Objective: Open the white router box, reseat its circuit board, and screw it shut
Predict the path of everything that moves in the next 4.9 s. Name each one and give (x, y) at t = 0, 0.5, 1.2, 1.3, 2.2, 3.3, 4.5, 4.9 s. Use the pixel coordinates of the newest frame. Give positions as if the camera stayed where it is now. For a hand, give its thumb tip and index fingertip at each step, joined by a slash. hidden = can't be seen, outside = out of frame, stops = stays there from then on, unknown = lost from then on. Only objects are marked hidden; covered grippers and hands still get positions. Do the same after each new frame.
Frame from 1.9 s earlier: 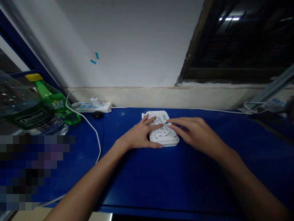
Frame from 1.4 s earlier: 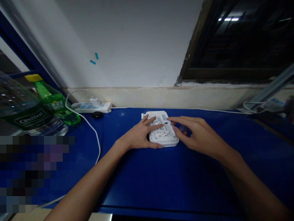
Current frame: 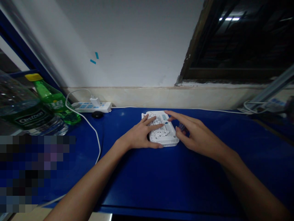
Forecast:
right hand: (176, 128)/(165, 111) (174, 129)/(166, 114) (174, 126)/(166, 118) (176, 127)/(167, 111) stops

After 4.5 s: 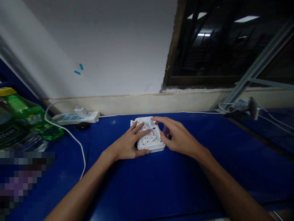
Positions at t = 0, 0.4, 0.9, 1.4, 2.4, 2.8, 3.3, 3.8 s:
screwdriver with clear and red handle: (165, 131) (164, 132) (167, 130) (163, 132) (163, 131) (162, 133) (168, 128) (187, 118)
right hand: (162, 133)/(151, 120) (163, 136)/(152, 118) (165, 134)/(159, 111) (160, 136)/(154, 119) (161, 133)/(150, 120) (162, 135)/(151, 121) (165, 131)/(159, 114) (182, 121)/(182, 102)

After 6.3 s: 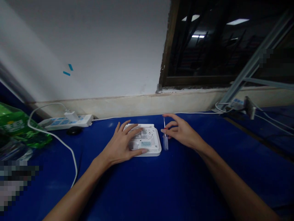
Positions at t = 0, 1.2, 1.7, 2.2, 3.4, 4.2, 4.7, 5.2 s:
white router body with green circuit board: (139, 142) (138, 143) (138, 143) (138, 143) (138, 142) (139, 145) (137, 149) (139, 144)
white vented router cover: (140, 140) (139, 141) (139, 141) (139, 141) (139, 140) (140, 142) (138, 147) (140, 140)
screwdriver with clear and red handle: (165, 135) (149, 133) (153, 134) (155, 132) (175, 142) (176, 133) (173, 138) (171, 140)
left hand: (145, 152)/(144, 130) (141, 137)/(142, 133) (143, 139)/(145, 133) (150, 141)/(151, 136) (154, 159)/(153, 127) (153, 163)/(153, 125) (153, 171)/(155, 132) (154, 161)/(153, 122)
right hand: (162, 130)/(162, 118) (162, 131)/(160, 134) (160, 133)/(160, 129) (156, 132)/(153, 128) (171, 143)/(169, 146) (170, 134)/(170, 138) (170, 138)/(168, 140) (167, 138)/(165, 140)

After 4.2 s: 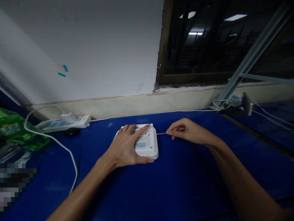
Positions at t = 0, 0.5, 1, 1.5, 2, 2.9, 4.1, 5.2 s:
screwdriver with clear and red handle: (173, 131) (170, 136) (168, 138) (168, 128) (167, 139) (161, 144) (160, 154) (170, 140)
left hand: (151, 161)/(149, 124) (150, 169)/(152, 131) (151, 159)/(149, 121) (134, 163)/(141, 131) (141, 169)/(142, 129) (145, 168)/(144, 129) unknown
right hand: (167, 133)/(167, 136) (167, 136)/(165, 139) (164, 136)/(163, 138) (164, 130)/(163, 132) (163, 141)/(164, 145) (159, 145)/(157, 150) (160, 154)/(158, 157) (161, 135)/(161, 131)

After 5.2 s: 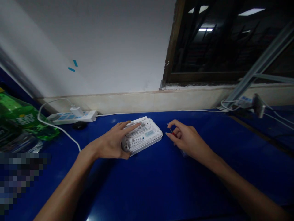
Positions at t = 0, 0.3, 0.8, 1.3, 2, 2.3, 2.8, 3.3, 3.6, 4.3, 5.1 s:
white router body with green circuit board: (141, 138) (141, 137) (145, 140) stops
white vented router cover: (142, 134) (142, 133) (146, 136) (146, 137) (146, 135) (146, 135) (146, 131) (138, 118) (132, 118) (129, 126) (129, 124)
screwdriver with clear and red handle: (176, 138) (167, 134) hidden hidden hidden hidden (171, 144) stops
left hand: (129, 155)/(140, 123) (139, 148)/(139, 120) (141, 153)/(144, 120) (142, 154)/(146, 121) (140, 154)/(144, 121) (136, 150)/(140, 120) (134, 135)/(137, 124) (124, 118)/(126, 116) (122, 117)/(119, 101) (121, 115)/(120, 115) (121, 114)/(120, 112)
right hand: (167, 133)/(167, 129) (164, 135)/(162, 134) (160, 155)/(148, 121) (157, 152)/(147, 127) (158, 148)/(151, 125) (159, 148)/(154, 126) (160, 142)/(155, 125) (157, 127)/(155, 118) (153, 124)/(151, 117) (152, 125)/(151, 115) (155, 126)/(155, 115)

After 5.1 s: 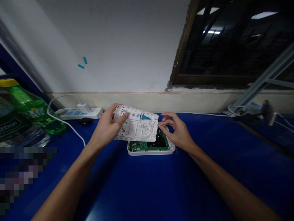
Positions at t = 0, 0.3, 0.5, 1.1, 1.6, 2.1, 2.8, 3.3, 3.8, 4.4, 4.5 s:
white vented router cover: (136, 123) (137, 131) (140, 133) (141, 136) (141, 136) (138, 136) (149, 122) (191, 120) (193, 126) (197, 130) (198, 130)
left hand: (129, 113)/(127, 111) (128, 114)/(129, 113) (130, 117)/(131, 116) (136, 119)/(131, 120) (136, 117)/(131, 119) (134, 117)/(128, 118) (136, 112)/(134, 112) (166, 156)/(162, 128) stops
right hand: (161, 127)/(161, 116) (162, 129)/(158, 124) (157, 128)/(154, 124) (150, 129)/(149, 127) (151, 128)/(150, 127) (152, 128)/(152, 127) (167, 115)/(166, 109) (202, 115)/(205, 112) (203, 127)/(204, 123) unknown

